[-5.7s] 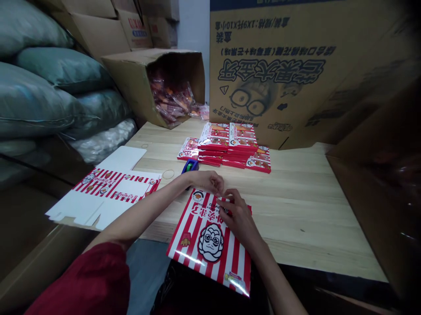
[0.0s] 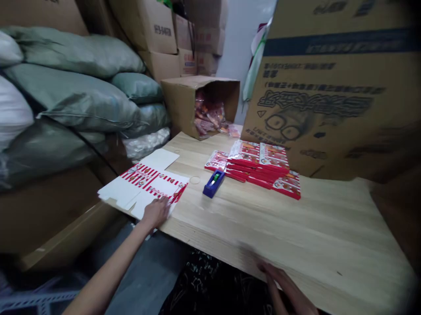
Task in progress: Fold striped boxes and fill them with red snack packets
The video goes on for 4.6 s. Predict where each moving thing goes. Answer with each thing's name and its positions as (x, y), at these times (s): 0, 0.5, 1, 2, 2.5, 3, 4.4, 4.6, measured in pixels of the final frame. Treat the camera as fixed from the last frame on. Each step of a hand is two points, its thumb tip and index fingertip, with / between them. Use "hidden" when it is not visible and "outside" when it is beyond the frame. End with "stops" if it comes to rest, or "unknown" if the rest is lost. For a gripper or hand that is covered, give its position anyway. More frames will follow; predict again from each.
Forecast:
striped folding box with white lid: (146, 183) (150, 181) (204, 224) (264, 231) (287, 275) outside outside outside
left hand: (171, 205)/(171, 198) (177, 193)/(176, 186) (228, 306)/(233, 285) (209, 211)/(219, 197) (233, 227)/(241, 228) outside unknown

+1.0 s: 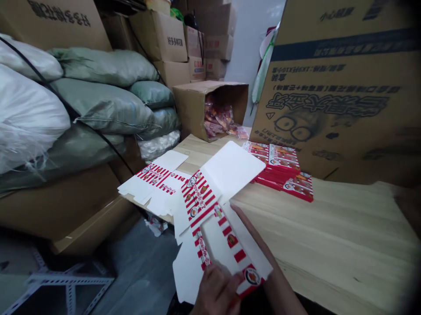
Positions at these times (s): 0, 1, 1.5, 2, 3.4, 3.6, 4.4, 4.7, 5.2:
striped folding box with white lid: (214, 219) (271, 224) (292, 260) outside (182, 302) outside outside outside outside
left hand: (236, 295)/(241, 273) (219, 204)/(228, 192) (243, 211)/(249, 214) outside unknown

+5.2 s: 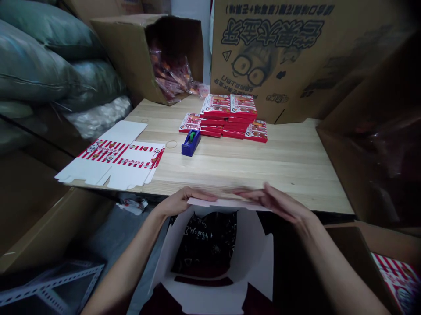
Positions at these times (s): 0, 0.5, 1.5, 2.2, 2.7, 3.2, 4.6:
striped folding box with white lid: (214, 249) (216, 242) (219, 248) (220, 244) (221, 242) (223, 242) (220, 239)
left hand: (206, 204)/(218, 202) (206, 209)/(215, 196) (200, 221)/(188, 202) (204, 220)/(191, 195) (204, 212)/(191, 193) (195, 286)/(199, 230) (205, 230)/(196, 208)
right hand: (254, 195)/(241, 196) (217, 221)/(208, 203) (252, 208)/(251, 191) (236, 232)/(249, 213) (240, 227)/(250, 210) outside/(257, 262) (242, 235)/(252, 217)

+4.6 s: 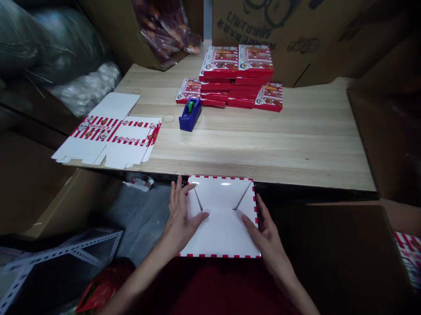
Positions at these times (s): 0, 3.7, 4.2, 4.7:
striped folding box with white lid: (220, 219) (319, 115) stops
stack of red snack packets: (220, 63) (218, 48) (218, 57) (221, 49)
right hand: (245, 214)/(257, 195) (235, 55)/(221, 70) (231, 71)/(222, 83) (230, 60)/(224, 71)

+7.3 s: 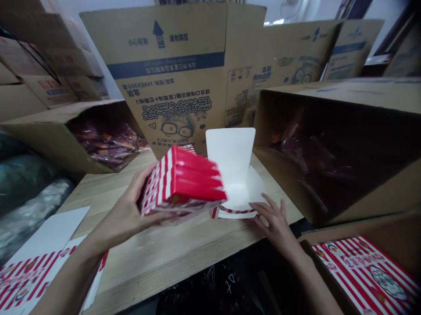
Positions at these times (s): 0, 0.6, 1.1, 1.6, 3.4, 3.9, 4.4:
striped folding box with white lid: (236, 184) (228, 189) (220, 191) (223, 189) (239, 187) stops
stack of red snack packets: (182, 184) (240, 175) (227, 178) (226, 188) (225, 191) stops
stack of red snack packets: (187, 149) (187, 149) (187, 149) (187, 149) hidden (172, 172) (185, 227)
left hand: (173, 213)/(161, 164) (231, 187)/(233, 160) (224, 187)/(228, 164) (222, 200)/(224, 176) unknown
right hand: (255, 216)/(248, 206) (250, 209)/(245, 212) (247, 212)/(244, 215) (245, 218)/(240, 226) unknown

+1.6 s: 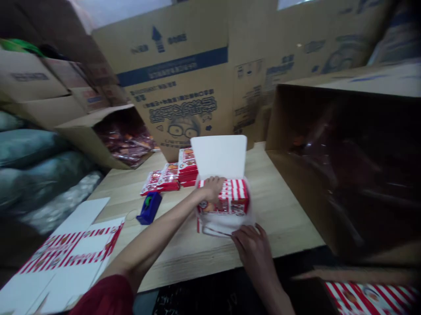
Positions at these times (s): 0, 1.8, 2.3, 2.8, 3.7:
striped folding box with white lid: (222, 197) (241, 197) stops
stack of red snack packets: (225, 196) (219, 202) stops
stack of red snack packets: (187, 160) hidden (162, 176) (169, 235) (93, 298)

